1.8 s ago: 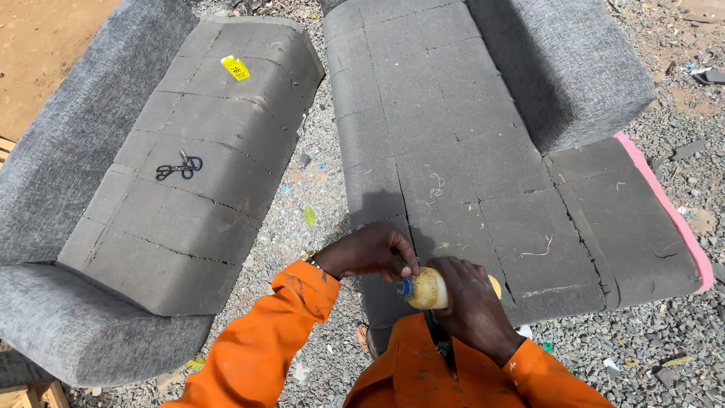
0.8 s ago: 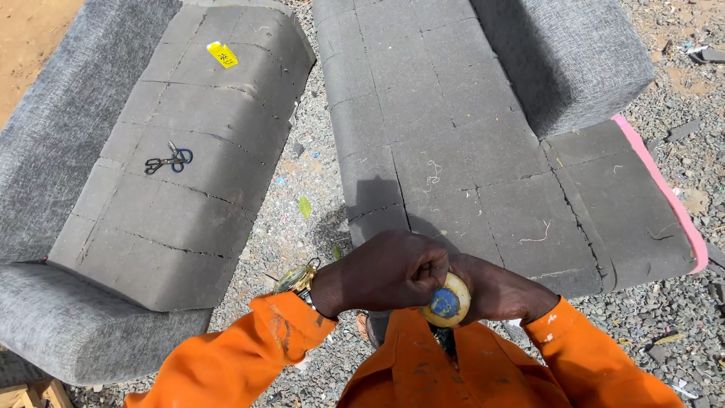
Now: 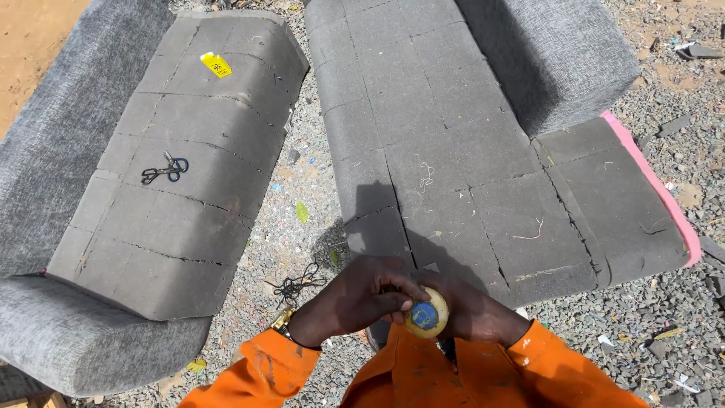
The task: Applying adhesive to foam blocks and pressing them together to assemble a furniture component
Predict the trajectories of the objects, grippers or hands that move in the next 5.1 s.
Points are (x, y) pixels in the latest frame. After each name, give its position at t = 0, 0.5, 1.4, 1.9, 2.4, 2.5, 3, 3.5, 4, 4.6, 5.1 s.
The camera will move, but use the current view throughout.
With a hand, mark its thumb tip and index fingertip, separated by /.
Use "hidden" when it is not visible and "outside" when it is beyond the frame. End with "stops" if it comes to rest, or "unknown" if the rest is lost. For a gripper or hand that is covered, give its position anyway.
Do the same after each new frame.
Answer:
yellow glue bottle with blue cap: (427, 312) (432, 320) (446, 318) (434, 321) (445, 286) (444, 287) (439, 283) (403, 273) (449, 239) (431, 237) (426, 257)
left hand: (414, 300)/(427, 301) (400, 313)/(401, 317) (419, 309)/(430, 306) (414, 262)/(411, 260) (429, 280)/(431, 278) (431, 286)/(433, 283) (422, 272)/(420, 275) (358, 178)/(357, 181) (382, 237)/(380, 226) (428, 294)/(422, 291) (418, 245)/(407, 231)
right hand: (406, 294)/(401, 295) (409, 295)/(407, 302) (431, 313)/(417, 295) (428, 332)/(411, 315) (442, 304)/(421, 260) (438, 302)/(417, 263) (433, 307)/(413, 267) (406, 313)/(378, 260) (437, 252)/(413, 220) (433, 258)/(441, 230) (428, 282)/(425, 242)

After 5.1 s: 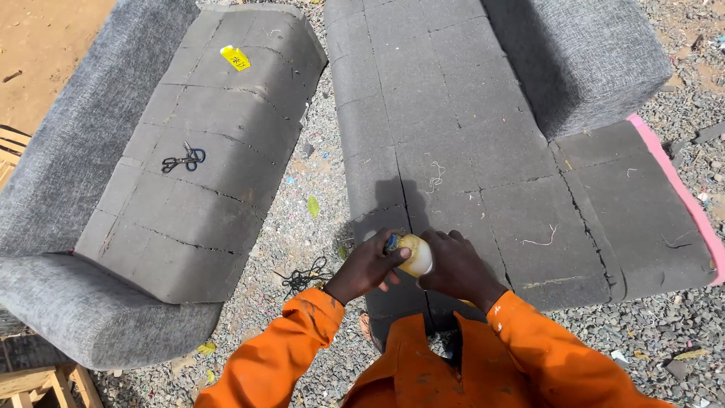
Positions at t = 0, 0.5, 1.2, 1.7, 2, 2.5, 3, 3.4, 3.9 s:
yellow glue bottle with blue cap: (419, 258) (453, 242) (454, 206) (454, 207) (442, 196) (423, 181) (415, 177) (401, 179) (399, 179)
grey foam block: (391, 298) (391, 298) (391, 298) (387, 226) (388, 234) (388, 233) (386, 246) stops
left hand: (409, 247)/(402, 232) (445, 253)/(431, 238) (418, 210)/(379, 201) (388, 216)/(383, 204) (383, 225)/(378, 216) (386, 211)/(379, 216) (375, 232)/(369, 238) (373, 235)/(373, 234) (373, 236)/(370, 230)
right hand: (421, 284)/(420, 243) (471, 226)/(447, 240) (453, 202)/(453, 202) (451, 205)/(453, 203) (431, 209)/(438, 191) (410, 188)/(419, 176) (402, 186)/(410, 174) (385, 187)/(394, 174) (384, 188)/(393, 173)

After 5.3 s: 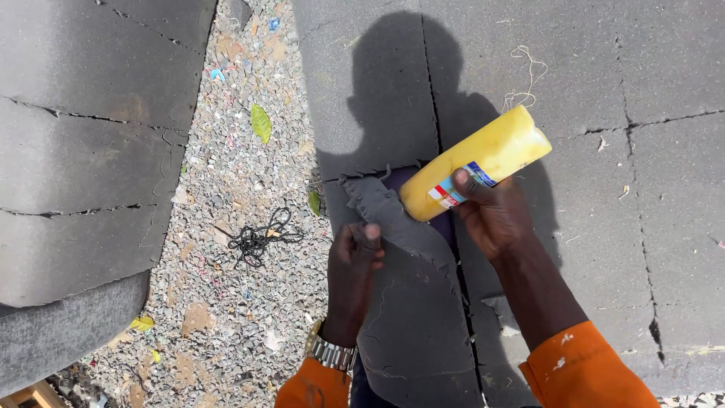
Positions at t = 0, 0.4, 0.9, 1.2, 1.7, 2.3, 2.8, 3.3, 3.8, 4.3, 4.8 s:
yellow glue bottle with blue cap: (475, 164) (463, 173) (471, 175) (441, 182) (430, 180) (447, 193) (485, 208) (484, 206) (508, 269) (527, 278) (531, 275)
grey foam block: (413, 289) (413, 300) (408, 298) (409, 304) (410, 304) (413, 304) (418, 288) (399, 260) (397, 272) (399, 276) (397, 263)
left hand: (372, 225)/(374, 234) (367, 235)/(368, 245) (356, 255)/(359, 248) (356, 255)/(356, 254) (357, 253)/(359, 254) (358, 253)/(358, 251) (411, 257)/(388, 252) (435, 296)/(374, 249) (419, 309)/(368, 255) (371, 314)/(365, 266) (464, 307)/(427, 314)
right hand: (454, 171)/(466, 148) (450, 174)/(459, 155) (459, 181)/(458, 165) (418, 202)/(428, 175) (399, 195)/(424, 185) (432, 212)/(445, 193) (448, 222)/(459, 203) (449, 222)/(456, 204) (485, 278)/(488, 264) (514, 282)/(523, 267) (501, 286)/(509, 270)

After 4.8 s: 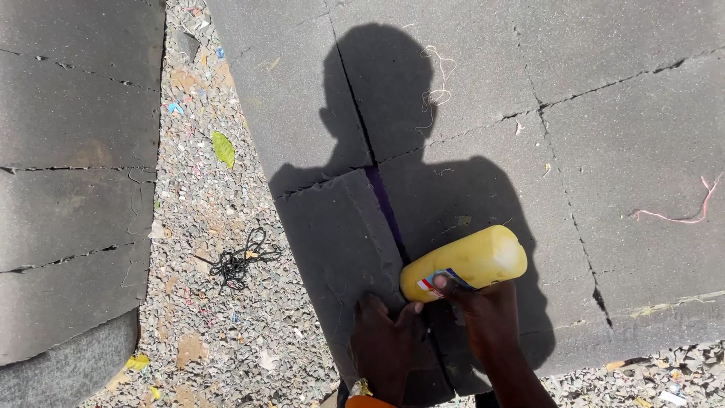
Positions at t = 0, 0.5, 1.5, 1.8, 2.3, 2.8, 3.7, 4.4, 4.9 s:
yellow glue bottle with blue cap: (463, 264) (466, 250) (487, 306) (500, 283) (400, 254) (391, 167) (437, 258) (473, 237) (474, 223)
grey foam block: (351, 270) (357, 276) (347, 274) (354, 274) (361, 280) (360, 283) (360, 294) (360, 284) (356, 281)
left hand: (419, 303)/(386, 315) (388, 319)/(375, 337) (405, 232)/(325, 213) (372, 257)/(317, 214) (356, 270)/(305, 225) (352, 266)/(305, 224) (351, 264)/(313, 220) (369, 257)/(315, 224) (363, 253)/(319, 223)
right hand: (435, 279)/(446, 262) (429, 262)/(455, 240) (452, 300)/(475, 280) (476, 290)/(502, 263) (389, 269)/(389, 231) (361, 186)/(385, 169) (415, 282)/(430, 267) (466, 241)/(473, 230) (471, 228)/(472, 217)

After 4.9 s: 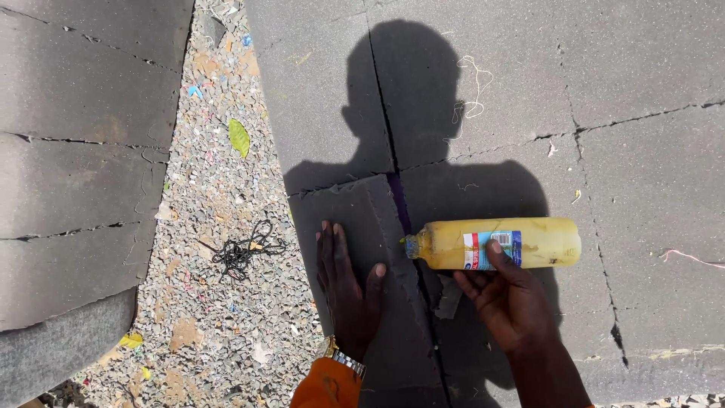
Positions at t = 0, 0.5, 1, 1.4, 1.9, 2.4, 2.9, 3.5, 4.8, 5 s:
yellow glue bottle with blue cap: (495, 244) (502, 218) (496, 202) (498, 208) (503, 235) (513, 242) (549, 261) (541, 236) (434, 58) (430, 58)
grey foam block: (326, 104) (326, 104) (326, 104) (326, 104) (326, 104) (326, 104) (326, 104) (326, 104) (330, 130) (322, 103)
left hand: (378, 264)/(336, 228) (391, 248)/(368, 204) (405, 228)/(392, 190) (404, 262)/(379, 227) (416, 295)/(408, 263) (441, 308)/(394, 235) (352, 192)/(316, 147) (388, 143)/(330, 77) (241, 156)/(262, 112) (282, 67)/(263, 42)
right hand: (491, 248)/(493, 237) (517, 213)/(501, 208) (507, 200)/(484, 197) (509, 210)/(484, 202) (526, 234)/(503, 220) (540, 243)/(515, 227) (542, 272)/(549, 243) (552, 256)/(550, 224) (438, 40)/(447, 56) (428, 45)/(440, 53)

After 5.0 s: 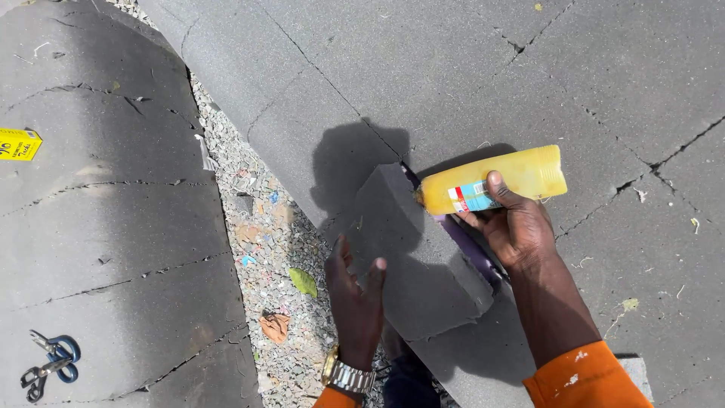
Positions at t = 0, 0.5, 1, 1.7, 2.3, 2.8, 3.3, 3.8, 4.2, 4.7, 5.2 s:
yellow glue bottle with blue cap: (492, 181) (477, 179) (445, 145) (499, 227) (485, 257) (477, 271) (486, 286) (491, 292) (480, 282) (442, 196) (444, 211)
grey foam block: (410, 255) (412, 271) (415, 279) (403, 290) (373, 263) (365, 277) (364, 279) (367, 281) (367, 281) (369, 280) (375, 280)
left hand: (382, 257)/(343, 235) (373, 210)/(359, 190) (364, 228)/(348, 221) (345, 240)/(328, 238) (420, 269)/(342, 241) (375, 288)/(364, 268) (368, 288)/(360, 272) (366, 289)/(357, 269) (360, 291)/(364, 284) (363, 293)/(363, 279) (365, 292)/(374, 297)
right hand: (490, 177)/(494, 170) (483, 171)/(480, 171) (438, 124)/(444, 140) (495, 213)/(495, 218) (480, 251)/(473, 244) (476, 270)/(475, 257) (473, 283)/(474, 282) (484, 289)/(483, 294) (467, 285)/(468, 275) (442, 189)/(444, 184) (445, 209)/(447, 199)

